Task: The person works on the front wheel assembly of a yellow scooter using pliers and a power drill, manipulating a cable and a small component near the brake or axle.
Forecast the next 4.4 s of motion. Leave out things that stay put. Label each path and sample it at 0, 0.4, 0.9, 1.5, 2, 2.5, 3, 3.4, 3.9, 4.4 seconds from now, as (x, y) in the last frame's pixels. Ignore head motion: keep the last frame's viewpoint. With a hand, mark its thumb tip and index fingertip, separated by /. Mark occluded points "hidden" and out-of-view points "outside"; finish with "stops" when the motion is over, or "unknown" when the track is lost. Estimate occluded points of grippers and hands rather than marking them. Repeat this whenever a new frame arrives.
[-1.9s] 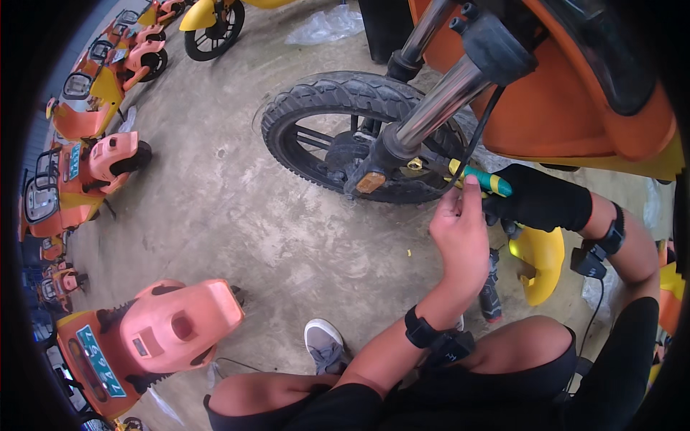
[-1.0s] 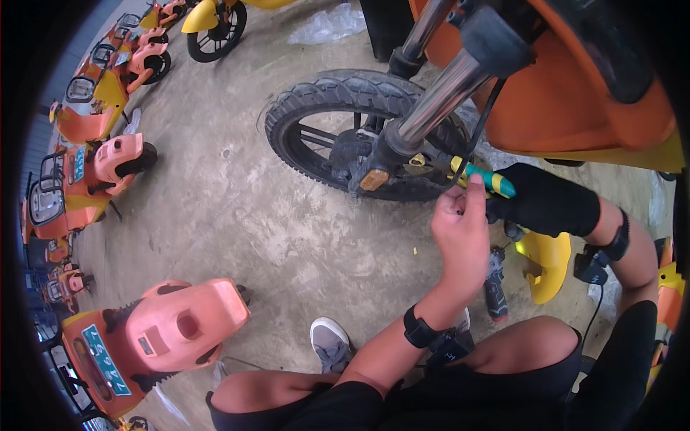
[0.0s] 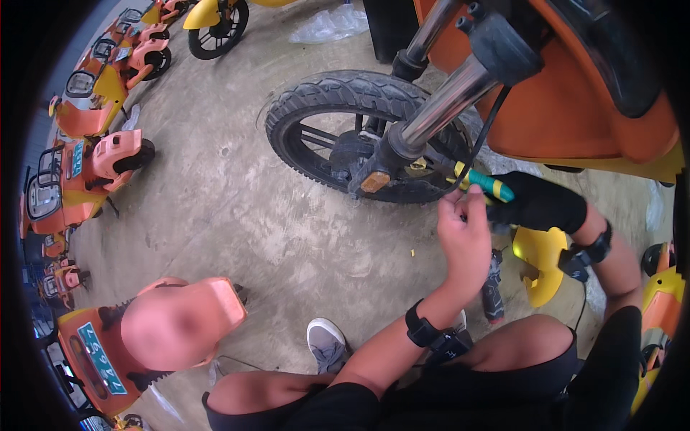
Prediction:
green and yellow pliers: (468, 178) (455, 185) (455, 186) (463, 175) (479, 176) (463, 186) (464, 190) (448, 192) (468, 181) (457, 189)
left hand: (475, 187)/(470, 190) (455, 195)/(445, 192) (461, 201)/(451, 196) (473, 199)/(469, 185) (474, 202)/(472, 190) (446, 202)/(444, 191) (405, 195)/(411, 187) (405, 193)/(404, 183) (413, 194)/(416, 189) (415, 192)/(419, 187)
right hand: (489, 217)/(480, 203) (470, 218)/(466, 215) (469, 219)/(462, 212) (487, 217)/(483, 214) (487, 208)/(480, 187) (464, 216)/(453, 196) (477, 229)/(464, 195) (460, 226)/(449, 198) (505, 228)/(489, 207) (468, 224)/(455, 201)

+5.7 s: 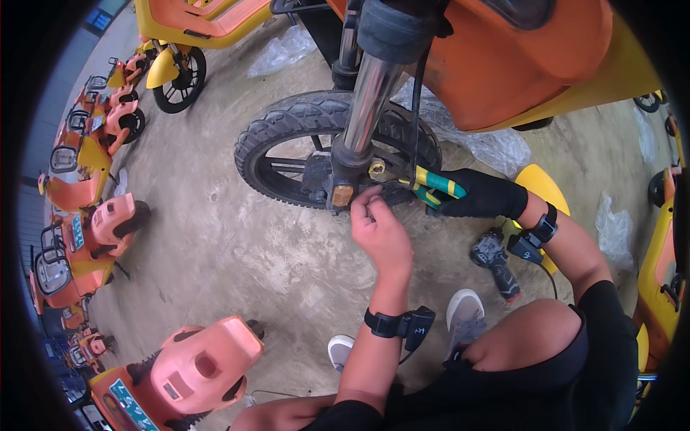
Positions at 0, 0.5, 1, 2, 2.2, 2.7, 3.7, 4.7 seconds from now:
green and yellow pliers: (424, 183) (431, 168) (432, 169) (429, 171) (428, 183) (429, 165) (434, 179) (427, 185)
left hand: (372, 198)/(378, 188) (374, 194)/(381, 187) (371, 197)/(378, 189) (385, 187)/(369, 173) (395, 178)/(373, 169) (394, 172)/(368, 168) stops
right hand: (442, 215)/(416, 178) (467, 202)/(442, 177) (459, 198)/(448, 188) (457, 201)/(442, 185) (440, 210)/(421, 184) (457, 196)/(442, 177) (456, 217)/(425, 173) (442, 218)/(414, 177)

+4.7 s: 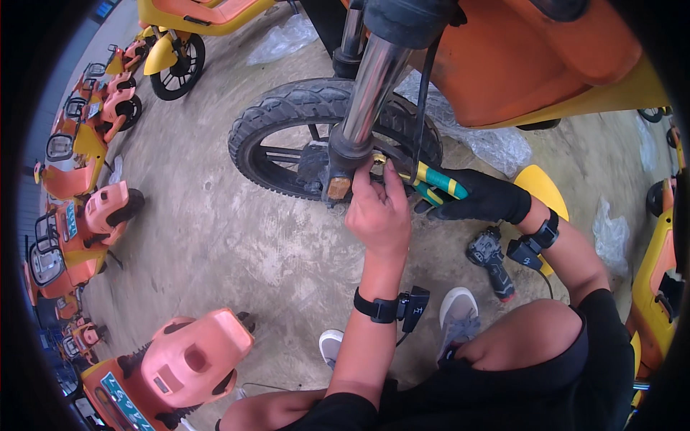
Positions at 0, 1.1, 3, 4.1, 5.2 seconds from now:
right hand: (441, 216)/(413, 172) (441, 212)/(422, 181) (452, 199)/(428, 176) (434, 207)/(409, 165) (448, 218)/(420, 178)

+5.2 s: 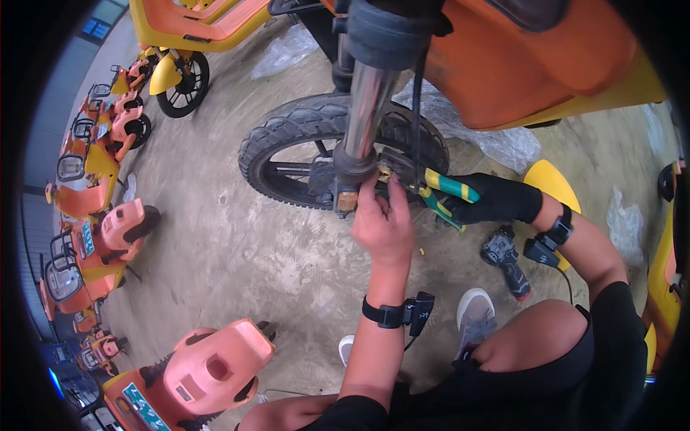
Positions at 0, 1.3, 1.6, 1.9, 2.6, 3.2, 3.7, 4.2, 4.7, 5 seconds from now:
green and yellow pliers: (433, 189) (436, 175) (432, 184) (441, 174) (433, 182) (428, 187) (421, 186) (439, 173) (431, 187) (432, 183)
left hand: (389, 182)/(371, 171) (388, 187)/(363, 178) (394, 186)/(373, 179) (388, 189)/(373, 184) (383, 194)/(373, 188) (376, 199)/(368, 193) (372, 201)/(366, 195) (376, 200)/(369, 196) (382, 199)/(375, 190) (375, 200)/(371, 194)
right hand: (457, 223)/(428, 184) (468, 206)/(451, 192) (447, 216)/(424, 184) (463, 202)/(446, 191) (445, 213)/(424, 186) (447, 221)/(422, 184) (438, 216)/(414, 182) (467, 197)/(445, 184) (447, 219)/(426, 192) (443, 211)/(426, 190)

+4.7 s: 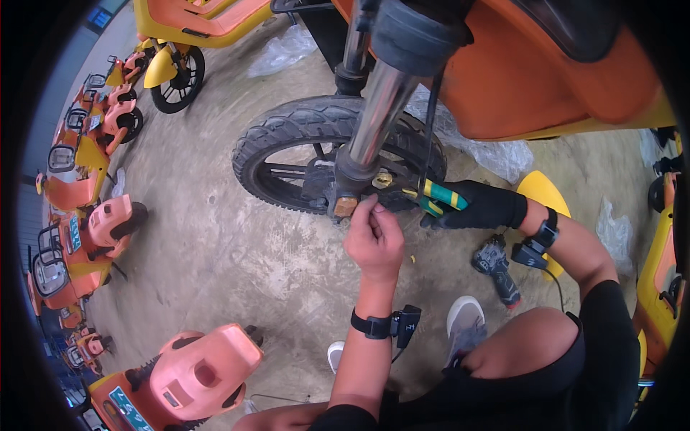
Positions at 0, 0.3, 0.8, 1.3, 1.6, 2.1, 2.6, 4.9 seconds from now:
green and yellow pliers: (428, 195) (429, 191) (438, 175) (427, 195) (435, 189) (426, 194) (410, 186) (478, 210)
left hand: (379, 206)/(373, 197) (373, 206)/(369, 200) (371, 207)/(369, 202) (373, 207)/(372, 201) (372, 208)/(372, 203) (375, 200)/(370, 188) (360, 187)/(355, 172) (431, 170)/(424, 179)
right hand: (443, 228)/(422, 200) (439, 219)/(423, 198) (471, 202)/(469, 197) (445, 227)/(422, 195) (456, 217)/(436, 200) (453, 228)/(445, 214) (437, 219)/(429, 208) (476, 224)/(459, 192)

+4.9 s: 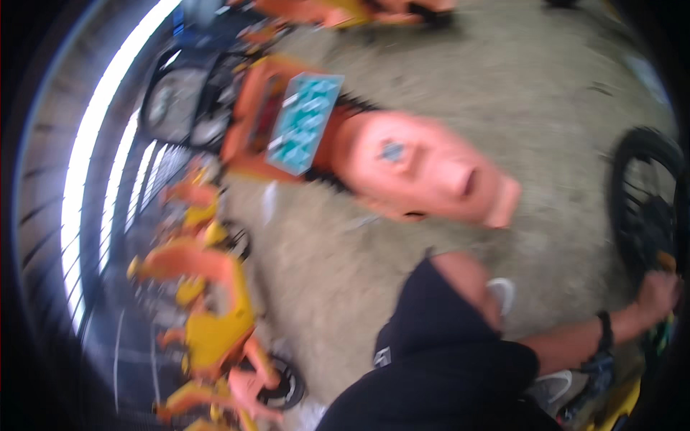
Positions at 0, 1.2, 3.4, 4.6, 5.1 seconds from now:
green and yellow pliers: (653, 338) (638, 319) (612, 320) (661, 301) (659, 296)
right hand: (648, 342)/(659, 316) (623, 345)/(640, 312) (597, 350)/(601, 330) (648, 334)/(659, 301) (647, 330)/(659, 294)

